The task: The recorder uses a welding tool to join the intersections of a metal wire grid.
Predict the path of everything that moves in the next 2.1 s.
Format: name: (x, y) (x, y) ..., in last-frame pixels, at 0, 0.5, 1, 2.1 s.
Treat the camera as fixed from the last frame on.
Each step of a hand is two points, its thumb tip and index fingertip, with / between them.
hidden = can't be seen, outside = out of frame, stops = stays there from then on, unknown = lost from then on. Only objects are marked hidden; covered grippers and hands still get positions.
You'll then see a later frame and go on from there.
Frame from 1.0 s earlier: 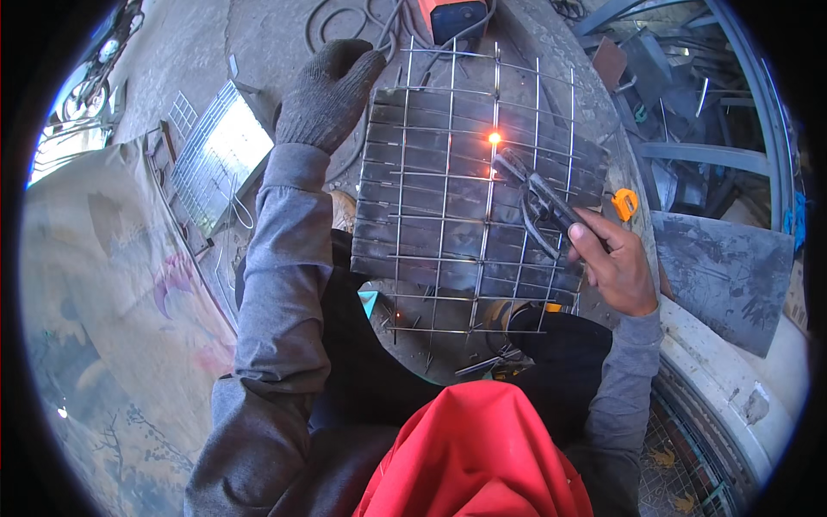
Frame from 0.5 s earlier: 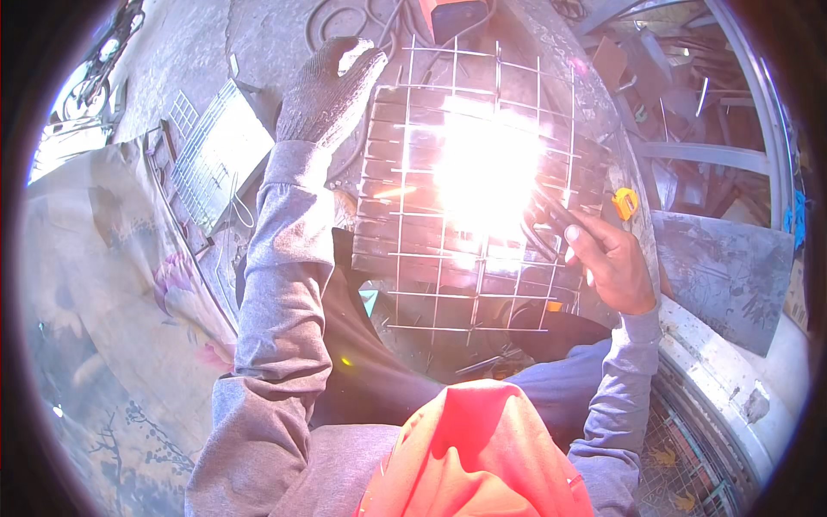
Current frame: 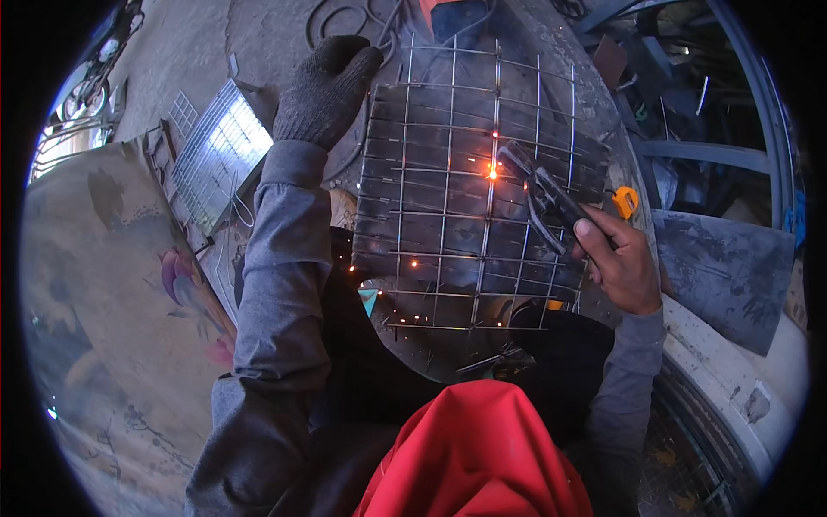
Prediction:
black welding electrode holder: (558, 198) (552, 202) (581, 184) (627, 288)
left hand: (379, 53)/(366, 44) (379, 53)/(366, 45) (377, 56)/(365, 45) (353, 131)/(334, 115)
right hand: (581, 223)/(571, 208) (572, 227)/(565, 216) (604, 209)/(588, 198) (622, 299)/(625, 303)

